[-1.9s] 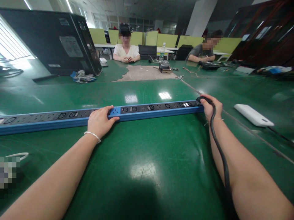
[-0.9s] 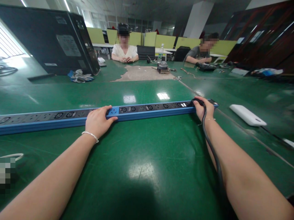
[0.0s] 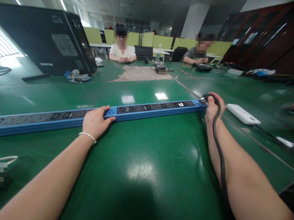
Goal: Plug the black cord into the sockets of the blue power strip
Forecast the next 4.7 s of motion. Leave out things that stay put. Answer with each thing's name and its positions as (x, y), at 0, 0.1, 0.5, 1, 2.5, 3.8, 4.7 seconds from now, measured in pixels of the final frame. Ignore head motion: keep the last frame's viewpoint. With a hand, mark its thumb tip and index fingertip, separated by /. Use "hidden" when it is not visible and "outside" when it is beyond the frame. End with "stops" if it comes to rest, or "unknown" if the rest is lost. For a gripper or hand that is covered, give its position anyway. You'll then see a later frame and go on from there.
black power plug with cord: (207, 97) (205, 98) (199, 100) (199, 100) (194, 100) (181, 98) (172, 104)
right hand: (210, 97)/(211, 93) (207, 98)/(207, 95) (200, 101)/(200, 98) (204, 99)/(204, 96) (196, 100)/(196, 97) (183, 97)/(182, 94) (173, 103)/(171, 99)

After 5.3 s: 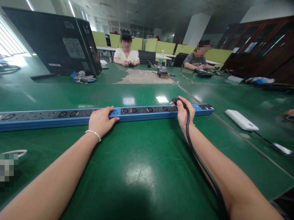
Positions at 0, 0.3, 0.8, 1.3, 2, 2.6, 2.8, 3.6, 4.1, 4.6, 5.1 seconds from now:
black power plug with cord: (176, 101) (152, 101) (144, 106) (141, 109) (143, 111) (121, 108) (117, 108) (117, 111) (116, 111) (79, 101) (79, 107)
left hand: (118, 117)/(113, 109) (118, 117)/(114, 109) (118, 117)/(115, 109) (119, 117)/(115, 109) (119, 117)/(111, 107) (118, 117)/(111, 107) (116, 116)/(110, 108) (116, 113)/(118, 104) (119, 112)/(118, 106) (83, 103)/(80, 97) (82, 110)/(82, 103)
right hand: (179, 101)/(178, 97) (153, 99)/(150, 97) (144, 105)/(141, 102) (139, 108)/(137, 104) (143, 113)/(140, 105) (124, 110)/(122, 103) (117, 109)/(115, 103) (121, 117)/(116, 106) (130, 122)/(125, 112) stops

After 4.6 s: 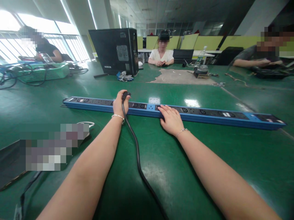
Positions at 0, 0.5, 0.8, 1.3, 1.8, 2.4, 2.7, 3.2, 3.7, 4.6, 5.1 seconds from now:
black power plug with cord: (125, 95) (124, 100) (124, 101) (125, 104) (149, 103) (150, 106) (150, 107) (149, 109) (160, 93) (177, 106) (177, 108)
left hand: (128, 97)/(126, 92) (125, 102)/(126, 97) (126, 104)/(127, 99) (127, 106)/(127, 100) (153, 106)/(152, 100) (154, 108)/(153, 103) (153, 108)/(153, 103) (149, 110)/(150, 101) (153, 112)/(148, 104) stops
right hand: (162, 118)/(158, 108) (162, 118)/(158, 108) (162, 118)/(158, 108) (164, 117)/(162, 106) (167, 117)/(166, 106) (167, 117)/(166, 105) (167, 117)/(166, 106) (149, 112)/(149, 102) (159, 94)/(159, 89) (174, 108)/(174, 104) (174, 108)/(175, 102)

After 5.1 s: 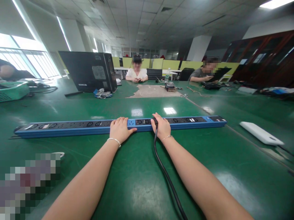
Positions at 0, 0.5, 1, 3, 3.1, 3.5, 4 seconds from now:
black power plug with cord: (155, 120) (156, 121) (182, 114) hidden (203, 118) (203, 118) hidden
right hand: (153, 120)/(153, 115) (153, 121)/(154, 117) (181, 113)/(179, 111) unknown

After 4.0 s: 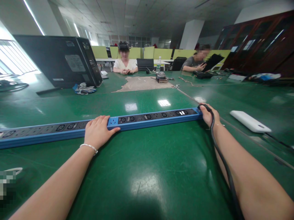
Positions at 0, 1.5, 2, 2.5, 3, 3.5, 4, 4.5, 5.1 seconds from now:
black power plug with cord: hidden (195, 108) (193, 110) (200, 106) (174, 110) (172, 112) (177, 106) (142, 113) (141, 116)

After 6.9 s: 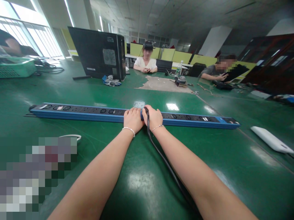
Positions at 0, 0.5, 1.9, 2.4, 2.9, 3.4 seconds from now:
black power plug with cord: (145, 110) (146, 114) (116, 107) (118, 111) (117, 112) (140, 110)
left hand: (143, 116)/(141, 110) (143, 115)/(148, 107) (119, 109)/(119, 103) (121, 112)/(121, 107) (121, 114)/(120, 108) (144, 113)/(142, 107)
right hand: (144, 109)/(144, 108) (144, 116)/(144, 108) (155, 123)/(151, 115) (155, 123)/(150, 115) (156, 123)/(151, 115) (158, 123)/(154, 114)

